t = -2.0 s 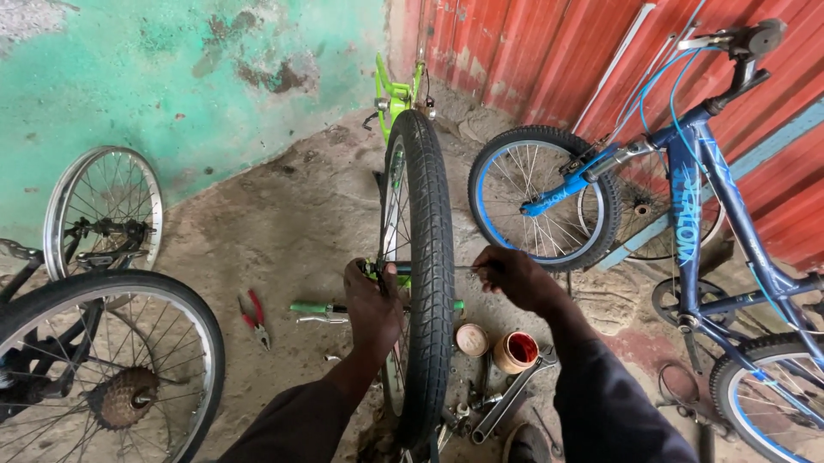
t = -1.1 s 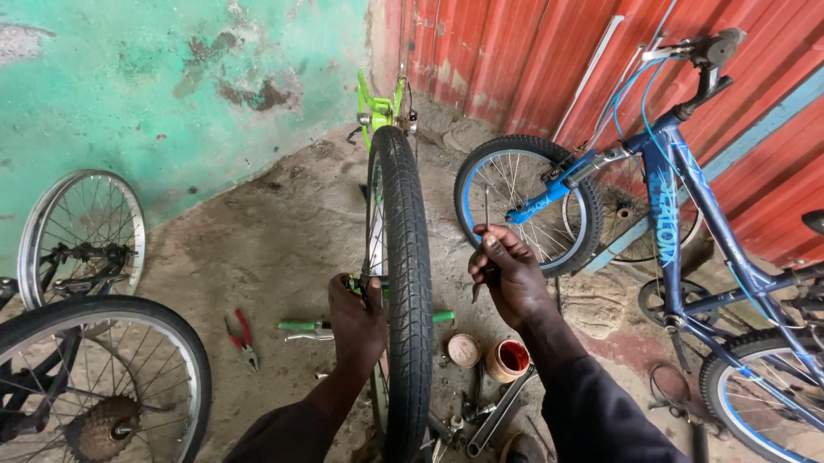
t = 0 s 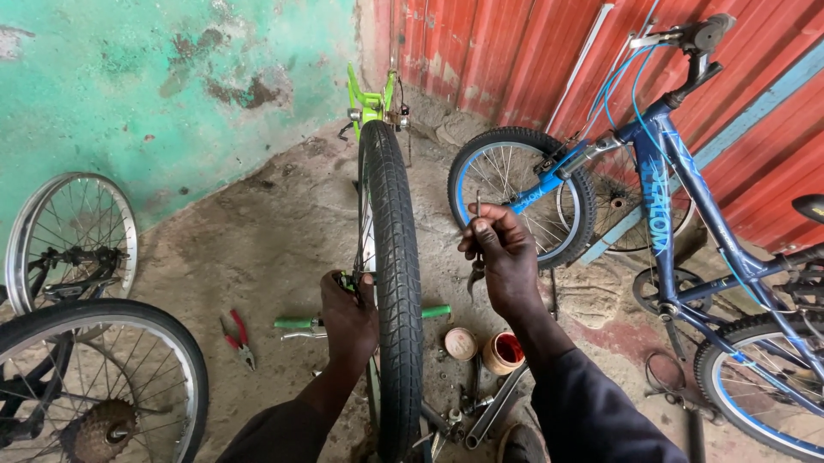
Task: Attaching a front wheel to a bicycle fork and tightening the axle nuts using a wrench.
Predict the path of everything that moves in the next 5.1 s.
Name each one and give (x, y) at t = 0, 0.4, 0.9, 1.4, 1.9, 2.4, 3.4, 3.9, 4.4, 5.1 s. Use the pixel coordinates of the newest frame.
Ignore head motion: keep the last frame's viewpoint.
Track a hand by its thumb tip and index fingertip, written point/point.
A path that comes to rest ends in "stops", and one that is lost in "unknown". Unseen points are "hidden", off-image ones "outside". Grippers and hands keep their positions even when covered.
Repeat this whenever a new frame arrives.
thin metal axle skewer with lever: (476, 244) (454, 252) (447, 263) (440, 273) (434, 282) (436, 283) hidden hidden (429, 277) (430, 273)
right hand: (479, 222)/(473, 209) (465, 232)/(465, 229) (443, 267)/(445, 271) (425, 282)/(424, 285) (441, 272)/(434, 270) (449, 274)/(441, 275) (416, 288)/(409, 296) (454, 268)/(443, 274) (440, 281)/(434, 280) (433, 274)/(430, 276)

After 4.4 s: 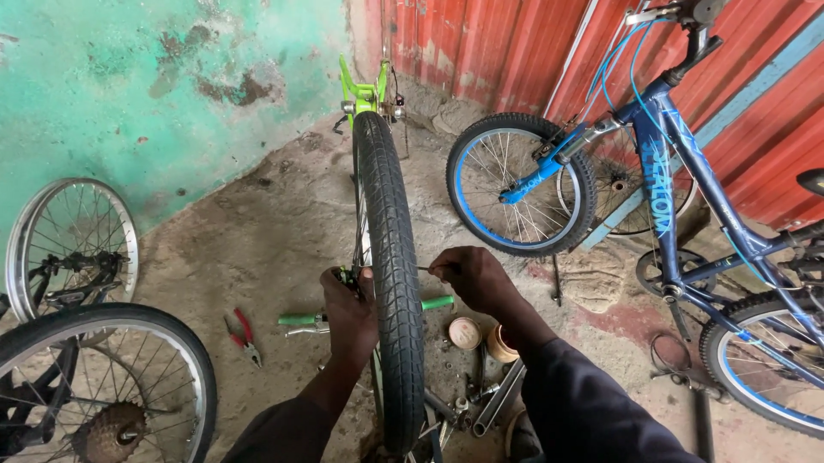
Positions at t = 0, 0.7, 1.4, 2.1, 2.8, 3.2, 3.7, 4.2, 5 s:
right hand: (438, 273)/(432, 272) (432, 266)/(429, 268) (454, 274)/(460, 243) (426, 274)/(426, 267) (436, 260)/(434, 245) (442, 235)/(435, 249) (431, 247)/(414, 255) (426, 264)/(421, 255) (422, 239)/(418, 255)

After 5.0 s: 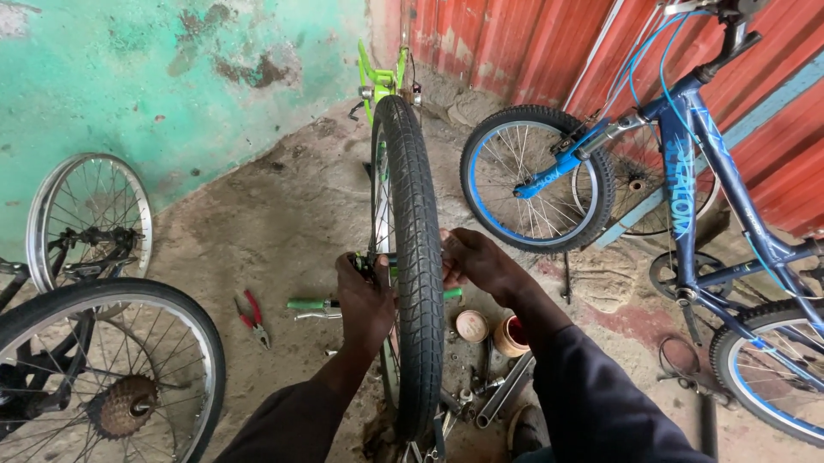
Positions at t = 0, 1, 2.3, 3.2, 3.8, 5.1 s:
left hand: (379, 258)/(357, 256) (380, 259)/(358, 257) (349, 284)/(346, 271) (346, 266)/(348, 267) (350, 270)/(349, 261) (359, 274)/(360, 262)
right hand: (444, 232)/(438, 248) (455, 257)/(445, 253) (452, 275)/(438, 264) (440, 282)/(439, 282) (436, 281)/(437, 280) (430, 273)/(439, 281)

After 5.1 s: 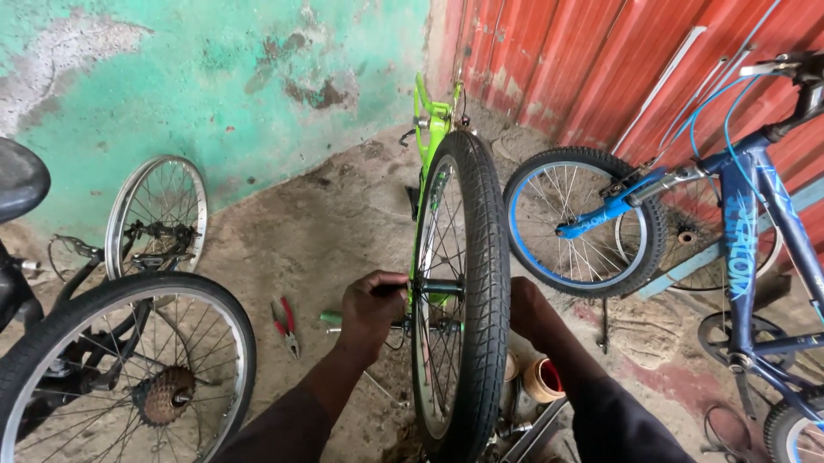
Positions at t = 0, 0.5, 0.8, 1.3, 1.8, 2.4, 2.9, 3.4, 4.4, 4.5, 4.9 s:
left hand: (406, 289)/(408, 278) (396, 274)/(389, 274) (396, 272)/(396, 287) (394, 274)/(397, 282) (399, 272)/(399, 283) (396, 272)/(396, 281) (396, 273)/(397, 283) (393, 280)/(398, 273) (399, 260)/(398, 298) (399, 265)/(397, 295) (403, 284)/(403, 292)
right hand: (476, 297)/(482, 305) (506, 257)/(496, 291) (501, 259)/(491, 295) (515, 254)/(494, 306) (525, 230)/(498, 274) (496, 289)/(491, 314) (485, 283)/(482, 289) (488, 304)/(489, 299) (491, 289)/(483, 284) (496, 285)/(487, 279) (511, 270)/(501, 262)

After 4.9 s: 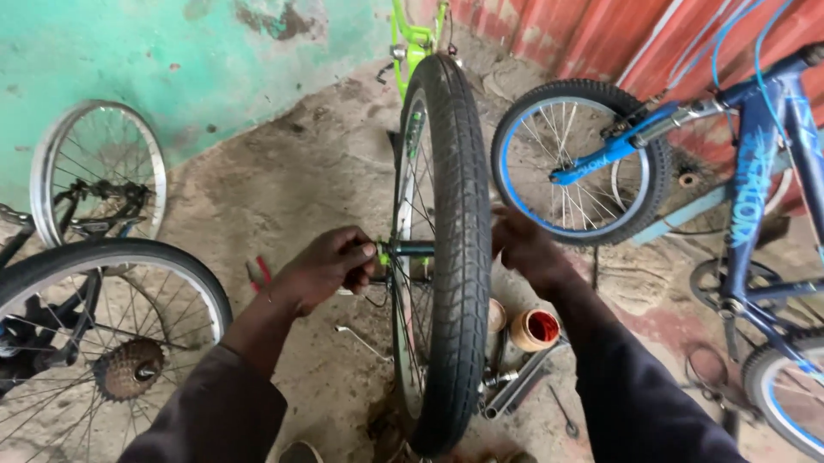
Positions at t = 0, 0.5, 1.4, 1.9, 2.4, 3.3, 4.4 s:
left hand: (374, 249)/(375, 257) (368, 253)/(366, 258) (367, 243)/(370, 257) (367, 232)/(379, 270) (366, 232)/(372, 262) (367, 248)/(367, 243) (364, 244)/(366, 260)
right hand: (496, 227)/(485, 218) (502, 226)/(480, 234) (488, 236)/(473, 234) (474, 253)/(471, 241) (475, 253)/(466, 246) (478, 248)/(476, 240) (475, 250)/(484, 254)

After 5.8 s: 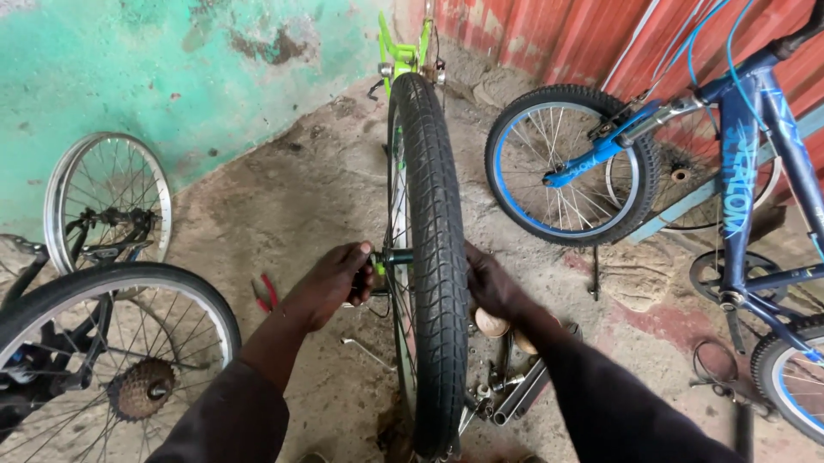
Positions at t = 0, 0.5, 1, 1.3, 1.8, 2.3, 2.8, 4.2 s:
left hand: (367, 242)/(375, 269) (362, 262)/(367, 258) (366, 261)/(370, 262) (369, 263)/(373, 264) (368, 261)/(368, 266) (373, 250)/(381, 282) (366, 249)/(377, 282) (374, 263)/(377, 276)
right hand: (456, 270)/(443, 266) (461, 258)/(471, 265) (456, 260)/(444, 255) (465, 246)/(450, 255) (462, 237)/(453, 249) (465, 240)/(474, 264) (476, 256)/(482, 261) (488, 253)/(483, 256)

